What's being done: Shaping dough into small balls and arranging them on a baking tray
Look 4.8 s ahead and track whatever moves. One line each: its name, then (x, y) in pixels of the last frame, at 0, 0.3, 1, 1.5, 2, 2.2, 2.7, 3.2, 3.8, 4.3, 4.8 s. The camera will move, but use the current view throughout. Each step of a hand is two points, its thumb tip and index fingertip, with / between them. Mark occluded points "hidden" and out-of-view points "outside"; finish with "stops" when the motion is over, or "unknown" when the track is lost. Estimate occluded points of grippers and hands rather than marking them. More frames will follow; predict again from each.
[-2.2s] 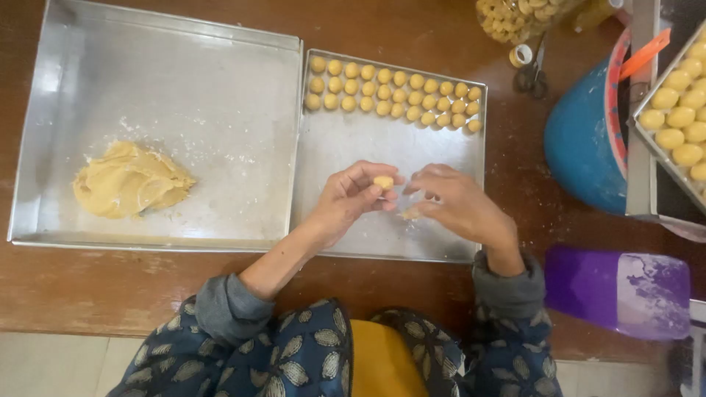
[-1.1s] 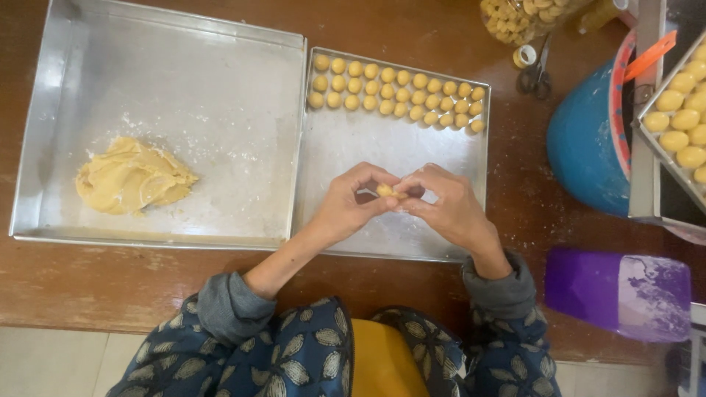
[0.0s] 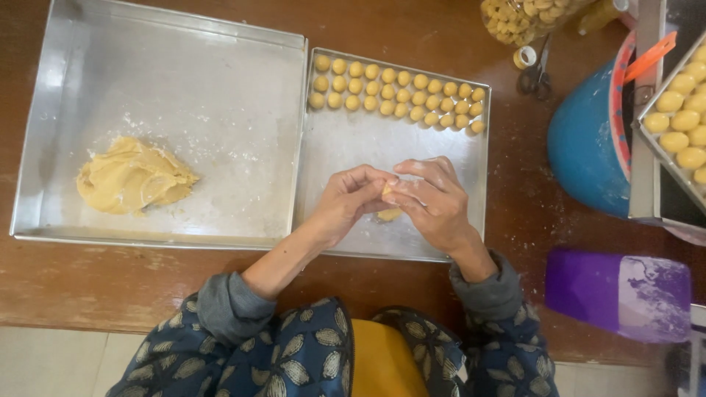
small yellow dough ball: (388, 190) (386, 182) hidden hidden (344, 201) (356, 191) (361, 194) (366, 197) (389, 194) (352, 212) (380, 191)
left hand: (386, 180)/(396, 180) (369, 169)/(389, 153) (318, 141)/(371, 130) (331, 149)/(390, 148) (317, 140)/(376, 133) (316, 144)/(378, 138) (329, 149)/(389, 147) (343, 156)/(395, 158) (372, 169)/(413, 181) (322, 147)/(373, 141) (370, 169)/(398, 169)
right hand: (384, 197)/(389, 185) (377, 196)/(376, 160) (350, 284)/(324, 213) (352, 239)/(343, 183) (366, 279)/(334, 226) (352, 238)/(352, 189) (346, 260)/(335, 202) (360, 211)/(357, 176) (370, 210)/(386, 181) (371, 267)/(347, 226) (368, 205)/(378, 177)

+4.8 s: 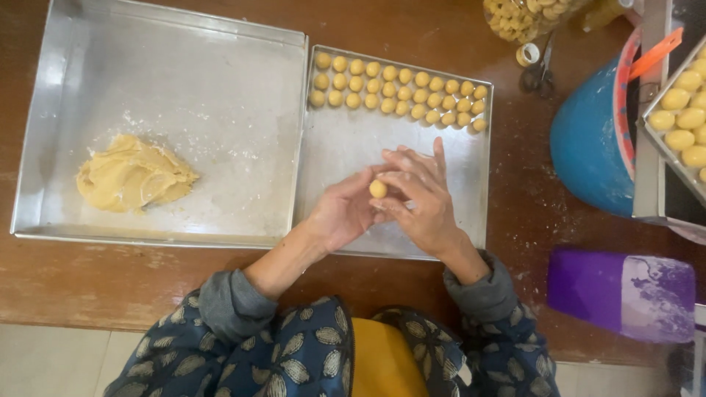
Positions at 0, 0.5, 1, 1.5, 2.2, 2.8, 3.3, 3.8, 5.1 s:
small yellow dough ball: (378, 189) (392, 142) (319, 120) (313, 119) stops
small yellow dough ball: hidden hidden hidden hidden (387, 211) (402, 194) (394, 191) (384, 178) (381, 175)
left hand: (369, 167)/(397, 167) (389, 184)/(411, 198) (401, 224)/(419, 236) (398, 222)/(420, 233) (378, 176)/(391, 168) (397, 201)/(393, 182) (385, 180)/(386, 186) (387, 183)/(390, 169) (384, 182)/(389, 168)
right hand: (367, 203)/(377, 175) (385, 151)/(392, 131) (323, 130)/(313, 109) (325, 127)/(308, 113) (383, 209)/(390, 193) (396, 210)/(396, 184) (395, 205)/(395, 185) (384, 203)/(385, 170) (404, 179)/(396, 172)

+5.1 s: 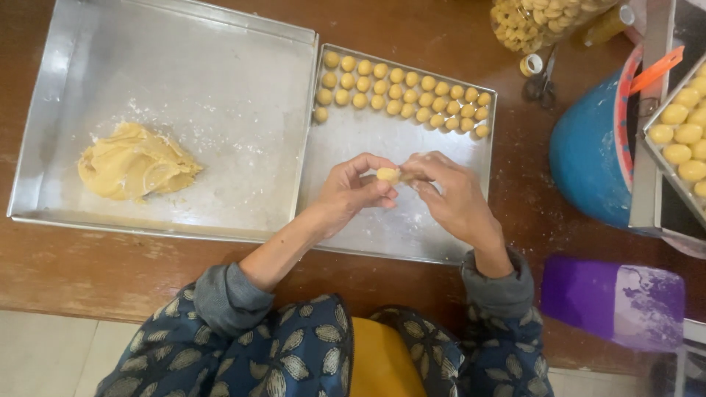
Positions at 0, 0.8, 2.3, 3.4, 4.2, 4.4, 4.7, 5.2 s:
small yellow dough ball: (387, 174) (391, 191) hidden hidden hidden hidden hidden (341, 197)
left hand: (390, 182)/(395, 168) (385, 177)/(394, 187) (370, 162)/(379, 157) (326, 140)/(381, 132) (309, 129)/(372, 120) (314, 130)/(373, 124) (311, 129)/(371, 122) (304, 130)/(365, 119)
right hand: (410, 180)/(402, 172) (389, 200)/(390, 175) (399, 187)/(399, 186) (332, 280)/(306, 224) (342, 229)/(338, 180) (341, 277)/(314, 215) (338, 277)/(315, 220) (359, 258)/(337, 207)

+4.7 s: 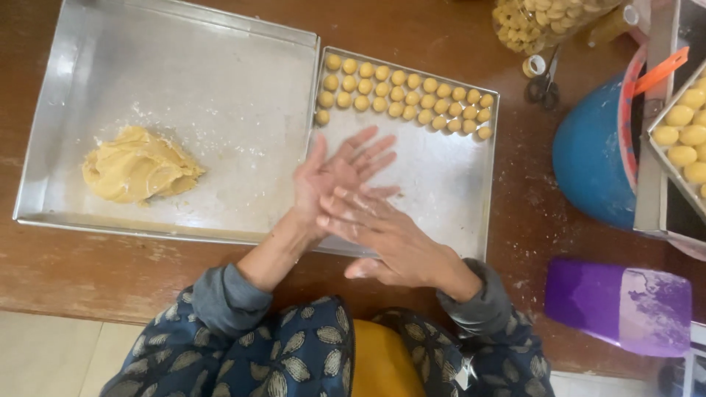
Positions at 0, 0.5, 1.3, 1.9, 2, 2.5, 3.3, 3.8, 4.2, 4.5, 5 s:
small yellow dough ball: hidden (343, 200) (380, 181) (389, 191) (385, 189) (381, 186) (374, 182) (343, 118) stops
left hand: (312, 131)/(372, 125) (306, 132)/(366, 122) (365, 160)/(398, 159) (378, 165)/(418, 180) (362, 155)/(409, 161) (315, 138)/(366, 130) (366, 167)/(390, 178) (384, 202)/(406, 192) (385, 201)/(405, 191) (373, 184)/(393, 172) (373, 176)/(381, 159)
right hand: (340, 279)/(316, 223) (360, 261)/(339, 210) (371, 196)/(381, 169) (364, 207)/(388, 181) (361, 205)/(379, 170) (347, 256)/(353, 224) (366, 196)/(371, 170) (342, 128)/(338, 109) (342, 127)/(330, 109) (351, 118)/(341, 105) (375, 205)/(377, 197)

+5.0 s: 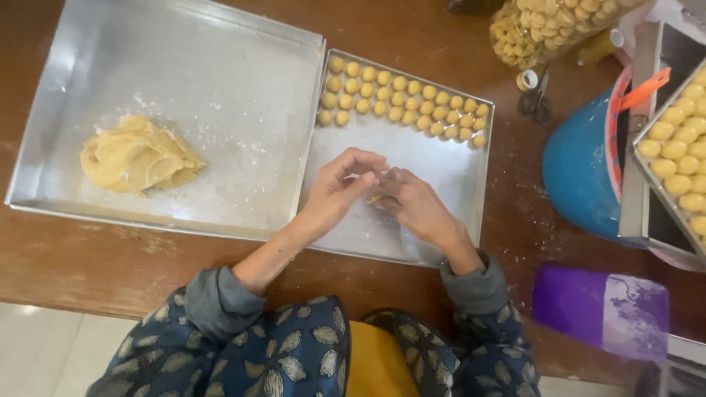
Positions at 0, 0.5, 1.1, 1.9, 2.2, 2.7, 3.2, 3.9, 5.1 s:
small yellow dough ball: (376, 200) (392, 204) (405, 155) (401, 152) (352, 152) (369, 160) (386, 169) (412, 167) (364, 162)
left hand: (376, 174)/(384, 159) (408, 165)/(422, 146) (403, 157)/(411, 145) (398, 136)/(422, 132) (331, 96)/(392, 92) (347, 106)/(414, 105) (362, 119)/(415, 121) (411, 155)/(421, 172) (365, 156)/(377, 156)
right hand: (375, 204)/(377, 196) (398, 208)/(395, 202) (405, 171)/(412, 145) (388, 178)/(394, 127) (342, 244)/(331, 174) (351, 222)/(350, 158) (378, 181)/(384, 151) (388, 188)/(415, 147) (407, 148)/(415, 128)

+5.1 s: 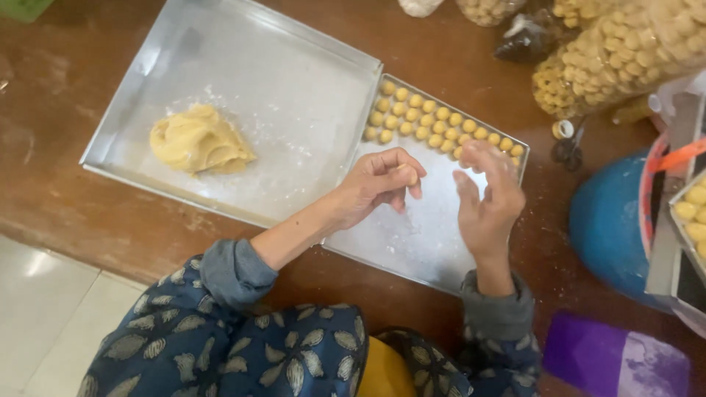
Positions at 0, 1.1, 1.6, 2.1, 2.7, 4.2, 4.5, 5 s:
small yellow dough ball: (410, 176) (331, 224) (327, 215) (357, 202) (422, 191) (427, 195) stops
large lump of yellow dough: (200, 141) (188, 129) (263, 94) (401, 206) (415, 222) stops
left hand: (413, 171)/(422, 173) (340, 239)/(357, 239) (339, 226)/(354, 229) (365, 215)/(377, 207) (434, 197)/(442, 190) (421, 191)/(435, 187) (426, 198)/(435, 186) (422, 194)/(433, 177)
right hand: (455, 169)/(464, 152) (196, 151)/(177, 110) (270, 89)/(273, 65) (409, 232)/(408, 200) (419, 229)/(428, 214) (428, 203)/(430, 183) (429, 204)/(436, 185) (422, 211)/(434, 181)

